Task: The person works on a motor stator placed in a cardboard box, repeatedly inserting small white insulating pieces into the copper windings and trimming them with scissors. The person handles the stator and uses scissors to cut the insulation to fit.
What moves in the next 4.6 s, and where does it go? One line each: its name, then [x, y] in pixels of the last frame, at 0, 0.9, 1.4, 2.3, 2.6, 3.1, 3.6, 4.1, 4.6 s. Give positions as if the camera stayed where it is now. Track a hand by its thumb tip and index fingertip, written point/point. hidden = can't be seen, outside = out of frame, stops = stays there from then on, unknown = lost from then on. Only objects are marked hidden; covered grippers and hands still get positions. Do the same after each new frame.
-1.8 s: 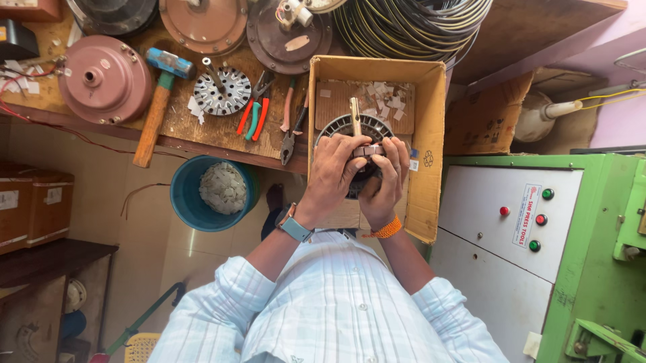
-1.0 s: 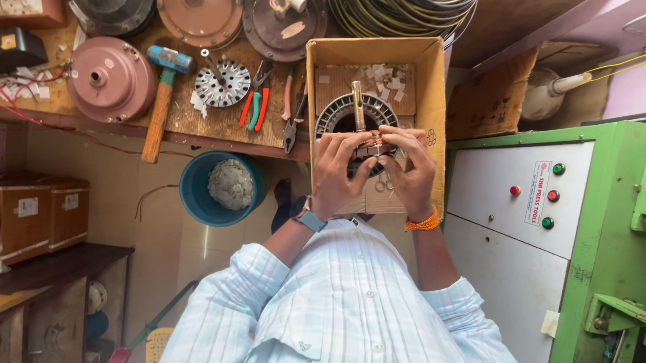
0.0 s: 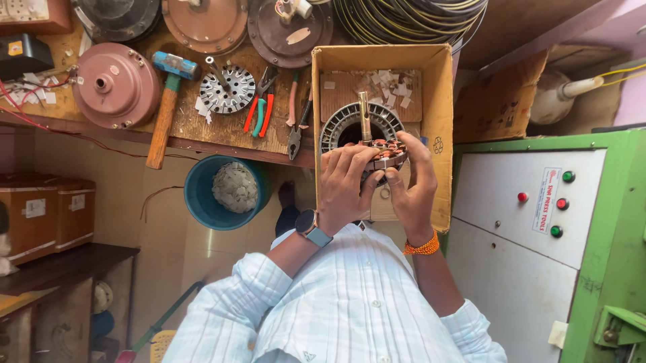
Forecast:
copper-wound motor stator with shaft: [378, 155] [363, 157] [366, 138] [369, 133] [371, 138] [373, 163] [372, 153] [366, 142] [374, 146]
left hand: [381, 172]/[374, 149] [365, 178]/[342, 153] [350, 146]/[338, 103] [356, 117]/[347, 99] [386, 145]/[363, 114] [390, 195]/[377, 187] [387, 170]/[386, 150] [385, 152]/[380, 130] [389, 159]/[384, 133]
right hand: [386, 167]/[404, 136] [387, 157]/[394, 135] [429, 161]/[424, 154] [414, 137]/[410, 130] [425, 140]/[419, 133] [386, 173]/[380, 155] [417, 158]/[410, 157] [423, 116]/[416, 117] [368, 93]/[368, 98]

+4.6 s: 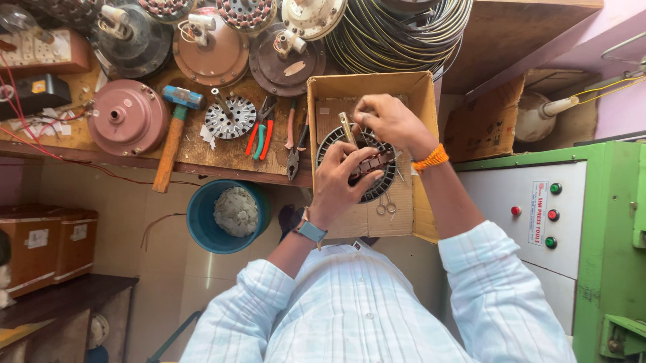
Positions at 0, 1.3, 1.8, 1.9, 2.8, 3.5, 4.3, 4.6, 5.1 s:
copper-wound motor stator with shaft: [365, 164] [358, 151] [345, 150] [346, 144] stops
long steel scissors: [385, 196] [385, 196] [385, 196] [385, 196] hidden hidden [370, 201] [371, 205] [391, 217]
small white insulating piece: hidden hidden hidden hidden [366, 202] [357, 197] [344, 190] [358, 216] [374, 191]
left hand: [379, 174]/[373, 150] [358, 160]/[358, 140] [343, 159]/[339, 119] [318, 149]/[305, 112] [366, 210]/[366, 196] [358, 218]/[357, 209] [348, 192]/[350, 187] [354, 206]/[353, 208] [369, 190]/[374, 186]
right hand: [357, 115]/[357, 120] [389, 85]/[385, 88] [387, 126]/[387, 121] [383, 121]/[382, 120] [376, 194]/[372, 188] [361, 201]/[363, 197] [366, 203]/[374, 197] [373, 204]/[383, 189] [384, 241]/[398, 221]

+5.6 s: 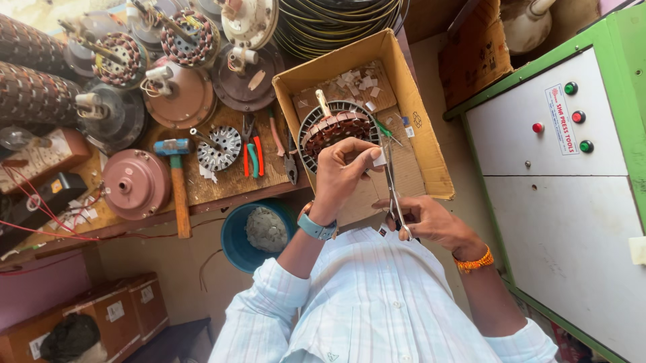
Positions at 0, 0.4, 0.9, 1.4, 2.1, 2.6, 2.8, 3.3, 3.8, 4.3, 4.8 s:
long steel scissors: [392, 192] [387, 192] [384, 191] [448, 146] [418, 165] [417, 164] [410, 161] [368, 207] [369, 208] [387, 190] [356, 212]
small white insulating piece: [378, 157] [375, 158] [369, 156] [359, 165] [384, 193] [376, 177] [372, 172] [357, 165] [353, 163] [343, 157] [348, 168]
left hand: [376, 150]/[377, 151] [373, 148]/[373, 151] [369, 147]/[369, 150] [362, 158]/[368, 147] [383, 185]/[381, 182] [374, 179]/[375, 169] [367, 172]/[370, 165] [354, 161]/[355, 157] [348, 157]/[351, 157] [342, 160]/[338, 149] [337, 165]/[342, 160]
right hand: [396, 238]/[377, 209] [400, 232]/[379, 213] [402, 227]/[381, 212] [418, 178]/[408, 152] [384, 190]/[391, 179] [382, 179]/[390, 170] [385, 188]/[383, 171] [388, 246]/[370, 220] [390, 238]/[378, 221] [390, 229]/[377, 195] [376, 249]/[361, 211]

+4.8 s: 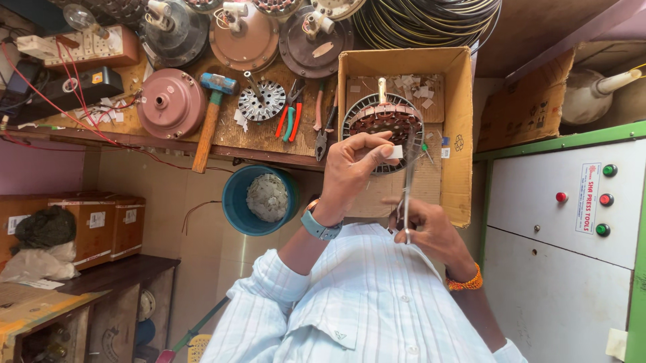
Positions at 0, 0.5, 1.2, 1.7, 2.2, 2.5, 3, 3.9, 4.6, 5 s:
long steel scissors: [408, 186] [474, 168] [485, 147] [401, 181] [400, 184] [399, 183] [424, 186] hidden hidden hidden
small white insulating piece: [395, 152] [406, 166] [428, 176] [399, 140] [395, 143] [395, 144] [374, 153] [395, 186] [398, 183] [401, 172]
left hand: [387, 146]/[391, 143] [397, 166]/[400, 166] [424, 181]/[434, 170] [391, 138]/[395, 136] [390, 138]/[393, 140] [389, 139]/[391, 143] [367, 150]/[373, 155] [388, 183]/[389, 182] [392, 179]/[390, 179] [396, 178]/[391, 172]
right hand: [390, 241]/[384, 203] [412, 174]/[423, 163] [435, 178]/[442, 166] [395, 231]/[386, 197] [397, 230]/[386, 202] [396, 234]/[387, 205] [414, 200]/[429, 188] [392, 186]/[397, 179] [401, 181]/[402, 172] [402, 170]/[399, 168]

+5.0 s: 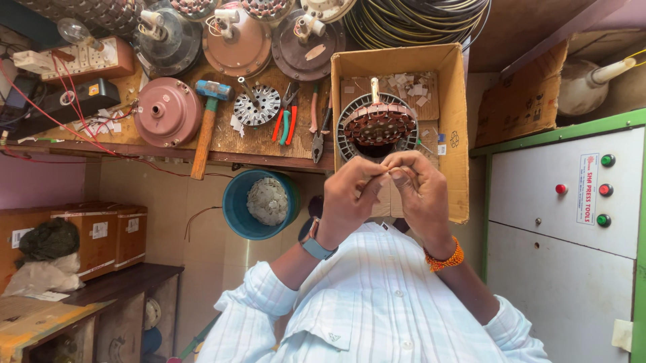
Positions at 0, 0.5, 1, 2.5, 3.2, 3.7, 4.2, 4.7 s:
small white insulating piece: [391, 171] [396, 178] [390, 179] [391, 169] [402, 186] [404, 172] [403, 127] [387, 134]
left hand: [385, 177]/[381, 172] [393, 179]/[389, 172] [384, 182]/[385, 179] [388, 169]/[387, 164] [396, 188]/[403, 176] [396, 180]/[397, 164] [386, 131]/[393, 93] [381, 125]/[384, 94]
right hand: [391, 170]/[389, 168] [404, 175]/[412, 151] [394, 184]/[399, 176] [394, 169]/[398, 164] [410, 185]/[410, 184] [409, 169]/[411, 168] [404, 121]/[408, 120] [388, 132]/[394, 133]

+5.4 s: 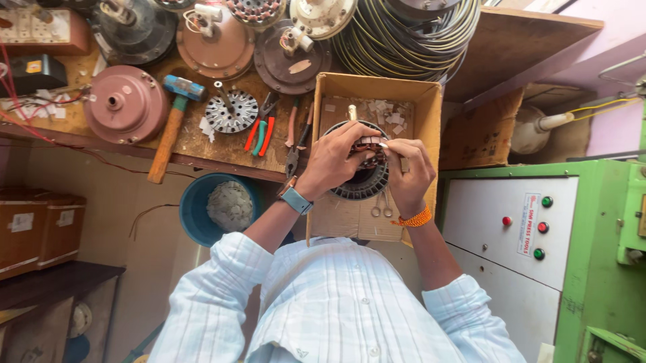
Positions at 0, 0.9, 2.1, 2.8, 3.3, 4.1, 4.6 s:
copper-wound motor stator with shaft: [363, 147] [354, 146] [358, 152] [354, 164] [360, 172] [365, 164] [375, 145]
small white insulating piece: [383, 145] [367, 147] [369, 151] [368, 169] [368, 178] hidden hidden
left hand: [371, 152]/[375, 133] [371, 154]/[373, 135] [367, 155]/[372, 138] [363, 178]/[356, 152] [369, 180]/[357, 162] [364, 181]/[357, 157] [374, 154]/[374, 130]
right hand: [383, 145]/[388, 144] [377, 151]/[374, 142] [374, 157]/[372, 151] [364, 174]/[367, 148] [368, 177]/[369, 157] [407, 157]/[401, 150] [393, 117]/[400, 110]

